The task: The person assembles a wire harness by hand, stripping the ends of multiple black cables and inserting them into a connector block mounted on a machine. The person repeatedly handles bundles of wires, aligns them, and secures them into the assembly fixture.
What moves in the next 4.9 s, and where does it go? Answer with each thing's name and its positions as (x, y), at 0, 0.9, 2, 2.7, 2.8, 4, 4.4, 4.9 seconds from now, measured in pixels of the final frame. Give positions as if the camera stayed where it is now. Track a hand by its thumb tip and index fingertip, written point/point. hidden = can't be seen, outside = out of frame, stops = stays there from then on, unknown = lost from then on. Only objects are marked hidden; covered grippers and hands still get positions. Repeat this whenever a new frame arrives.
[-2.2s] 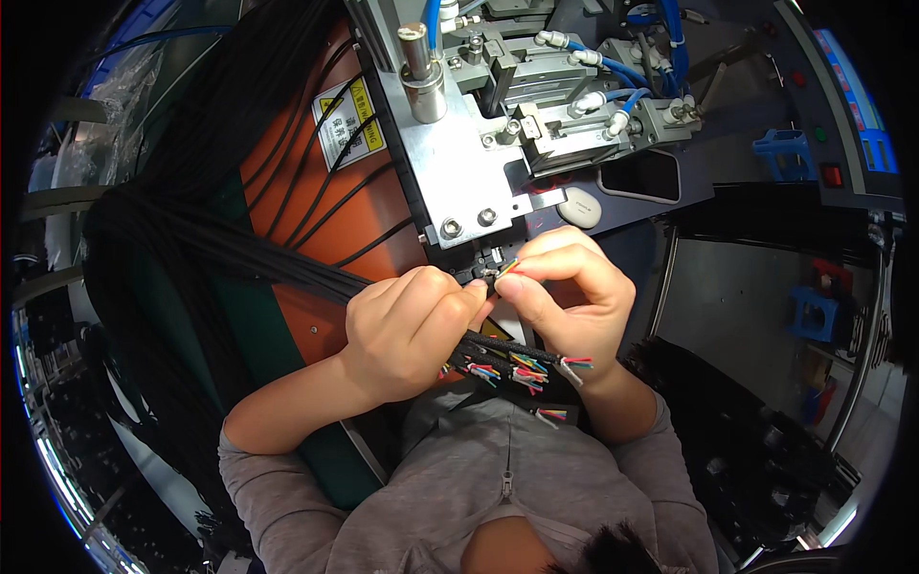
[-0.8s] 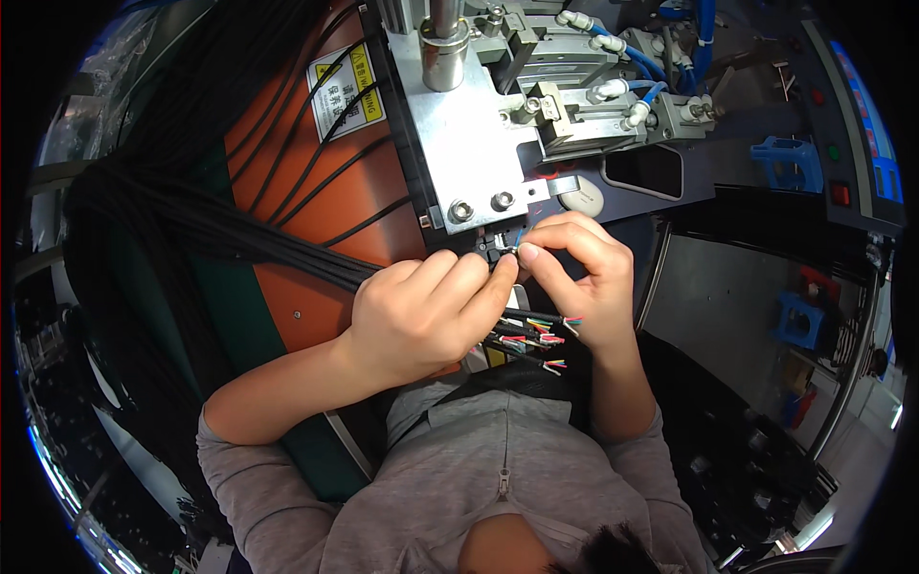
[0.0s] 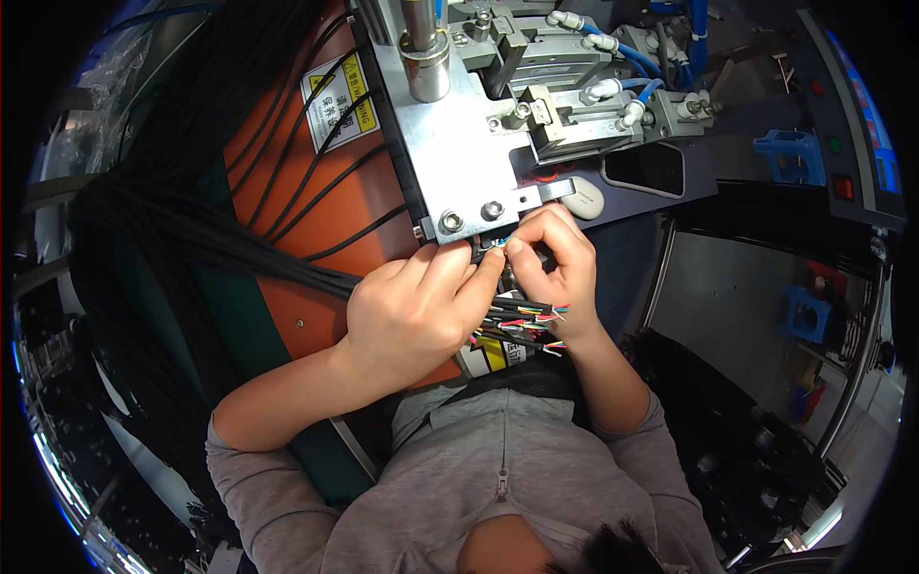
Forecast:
black cable with colored wires: hidden (511, 285) (498, 277) (485, 257) (486, 256) hidden hidden hidden
left hand: (464, 282)/(488, 253) (463, 303)/(477, 261) (472, 296)/(482, 277) (461, 281)/(496, 253) (459, 282)/(497, 252) (464, 314)/(494, 272) (489, 327)/(478, 271) (466, 297)/(470, 272)
right hand: (510, 242)/(518, 245) (526, 292)/(526, 282) (509, 282)/(533, 276) (513, 249)/(520, 252) (514, 249)/(523, 253) (501, 300)/(511, 278) (489, 292)/(510, 257) (497, 266)/(517, 261)

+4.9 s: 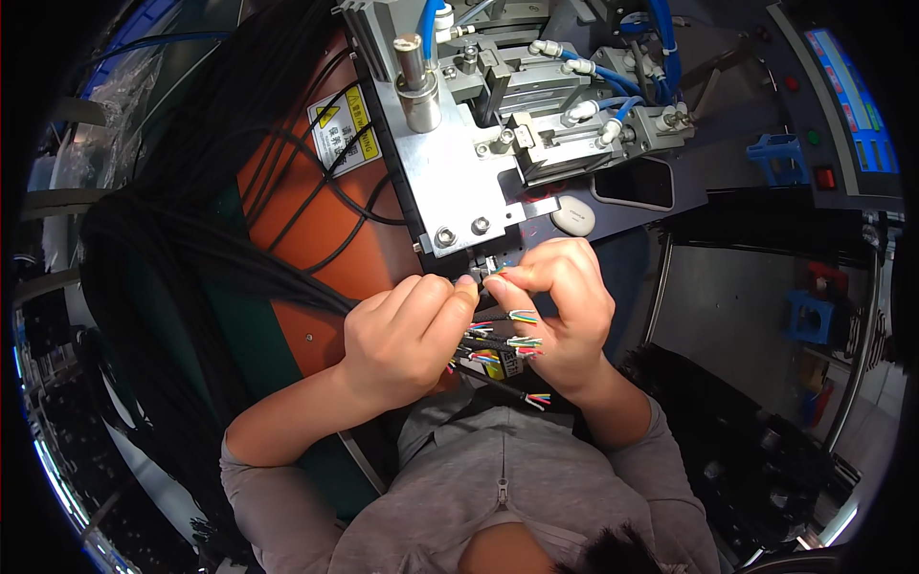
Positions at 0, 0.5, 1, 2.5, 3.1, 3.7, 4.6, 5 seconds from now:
bundle of black cables: (323, 297) (335, 302) (335, 309) (324, 286) (328, 295) (335, 313) (320, 308) (315, 307)
black cable with colored wires: hidden hidden hidden (486, 290) (481, 286) (483, 270) (479, 260) hidden
left hand: (464, 311)/(467, 286) (463, 301)/(497, 278) (456, 300)/(486, 270) (471, 316)/(471, 287) (472, 313)/(473, 290) (461, 304)/(497, 271) (450, 298)/(461, 277) (431, 303)/(447, 273)
right hand: (491, 280)/(509, 274) (512, 267)/(518, 263) (507, 259)/(514, 263) (479, 302)/(510, 265) (492, 283)/(509, 276) (509, 261)/(514, 258) (496, 257)/(506, 256) (486, 314)/(469, 291)

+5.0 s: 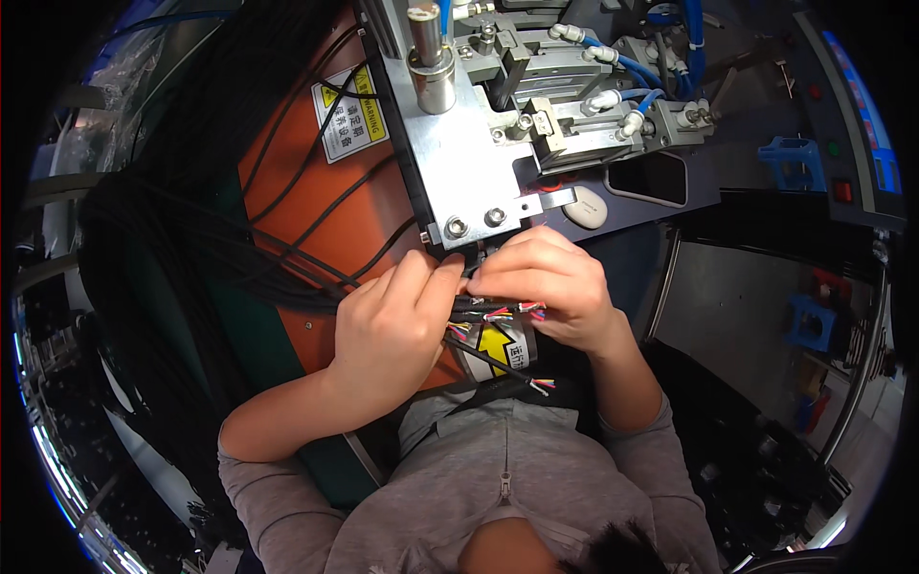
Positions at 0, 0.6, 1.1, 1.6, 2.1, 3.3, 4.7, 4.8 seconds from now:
black cable with colored wires: (465, 287) (516, 286) (498, 295) (493, 282) (503, 271) hidden hidden hidden
left hand: (436, 293)/(454, 262) (493, 350)/(504, 320) (484, 306)/(486, 283) (471, 305)/(482, 285) (469, 308)/(502, 273) (445, 294)/(453, 269) (472, 304)/(475, 287) (466, 301)/(471, 289)
right hand: (494, 307)/(477, 283) (527, 296)/(540, 286) (498, 298)/(507, 281) (505, 284)/(523, 279) (525, 268)/(528, 259) (516, 270)/(520, 258) (502, 275)/(515, 255) (501, 271)/(519, 260)

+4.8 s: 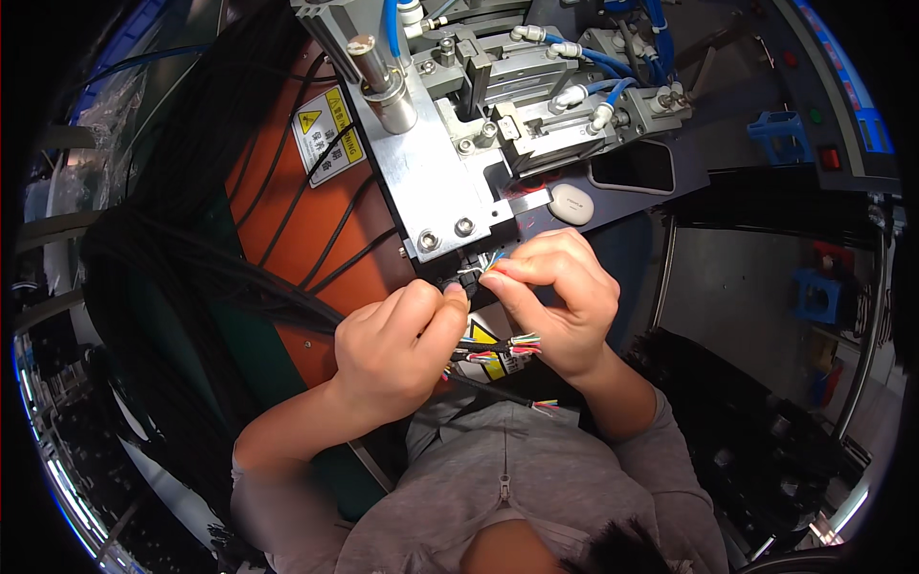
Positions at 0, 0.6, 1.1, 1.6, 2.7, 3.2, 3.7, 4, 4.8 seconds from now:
black cable with colored wires: (472, 286) (486, 282) (472, 272) (472, 258) hidden hidden hidden hidden hidden
left hand: (455, 309)/(457, 297) (458, 313)/(488, 280) (447, 305)/(479, 269) (443, 298)/(456, 271) (465, 305)/(459, 282) (466, 306)/(458, 291) (462, 305)/(465, 281) (456, 301)/(455, 278) (460, 317)/(486, 282)
right hand: (486, 277)/(502, 265) (510, 270)/(510, 264) (503, 256)/(510, 258) (497, 246)/(498, 250) (479, 284)/(490, 262) (478, 284)/(497, 273) (484, 291)/(503, 274) (479, 273)/(500, 267) (509, 272)/(514, 268)

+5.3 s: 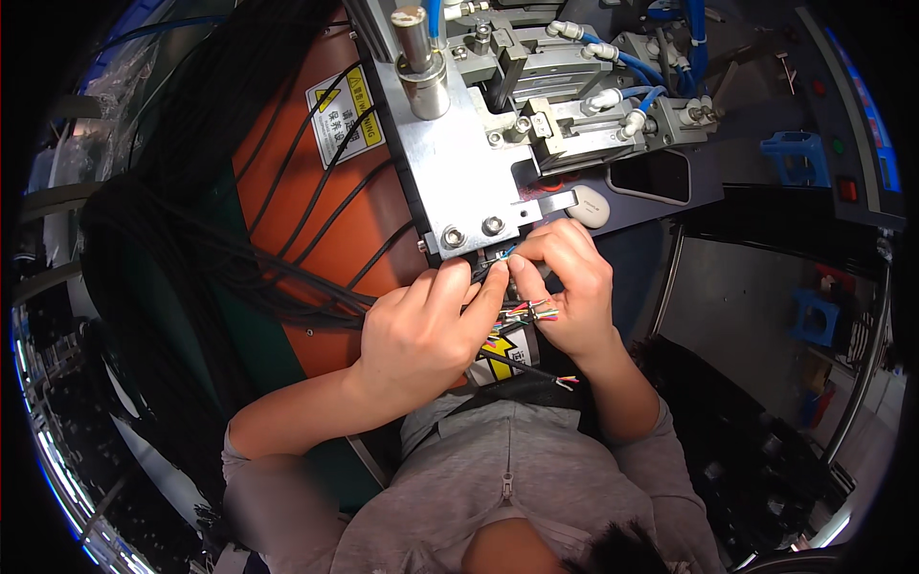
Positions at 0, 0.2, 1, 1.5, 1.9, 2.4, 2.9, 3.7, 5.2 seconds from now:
black cable with colored wires: hidden hidden hidden (505, 294) (500, 305) (494, 302) (493, 287) (510, 280) (484, 260)
left hand: (465, 300)/(502, 264) (471, 290)/(494, 265) (445, 293)/(452, 274) (487, 328)/(490, 284) (492, 321)/(482, 294) (486, 311)/(482, 288) (468, 304)/(477, 282) (469, 305)/(503, 276) (446, 297)/(456, 276)
right hand: (515, 259)/(523, 260) (512, 255)/(521, 256) (515, 249)/(517, 243) (500, 303)/(514, 285) (504, 313)/(538, 284) (501, 300)/(503, 283) (503, 286)/(525, 283) (528, 282)/(530, 275) (523, 249)/(530, 241)

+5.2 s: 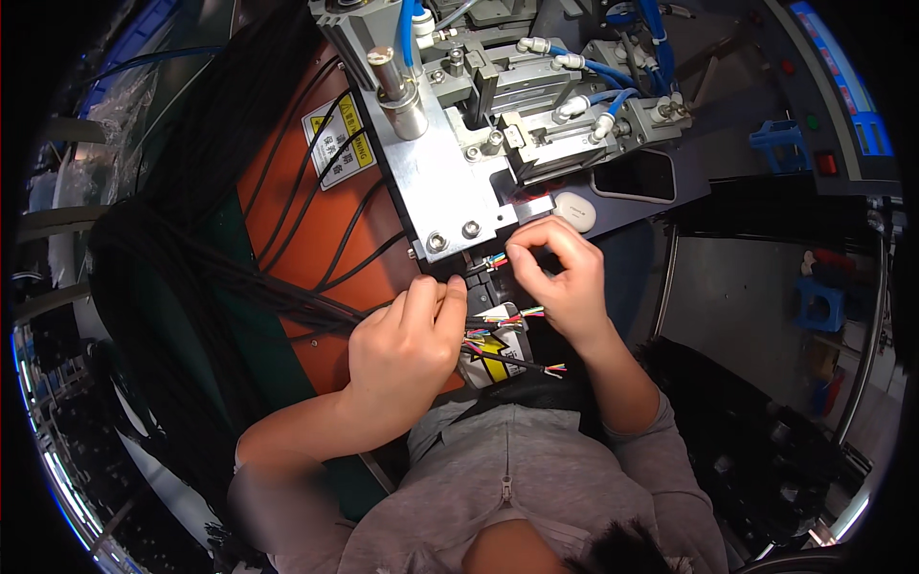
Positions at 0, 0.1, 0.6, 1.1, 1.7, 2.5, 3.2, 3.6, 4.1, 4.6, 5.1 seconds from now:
black cable with colored wires: hidden hidden (508, 286) (488, 297) (491, 288) (476, 276) (472, 276) (479, 268) hidden hidden hidden
black cable with colored wires: hidden hidden hidden hidden hidden hidden hidden hidden (482, 309) (487, 298) (503, 295)
left hand: (440, 305)/(448, 284) (442, 303)/(447, 282) (460, 322)/(470, 295) (478, 320)/(477, 294) (463, 310)/(480, 282) (454, 305)/(489, 270) (450, 309)/(486, 271) (458, 301)/(475, 269) (439, 302)/(443, 279) (461, 318)/(480, 275) (471, 325)/(481, 284)
right hand: (512, 256)/(517, 248) (516, 281)/(520, 258) (524, 288)/(540, 263) (482, 297)/(492, 277) (501, 291)/(520, 282) (507, 269)/(513, 268) (503, 263)/(512, 263) (499, 257)/(500, 261) (493, 294)/(487, 279) (496, 321)/(497, 296) (502, 317)/(513, 293)

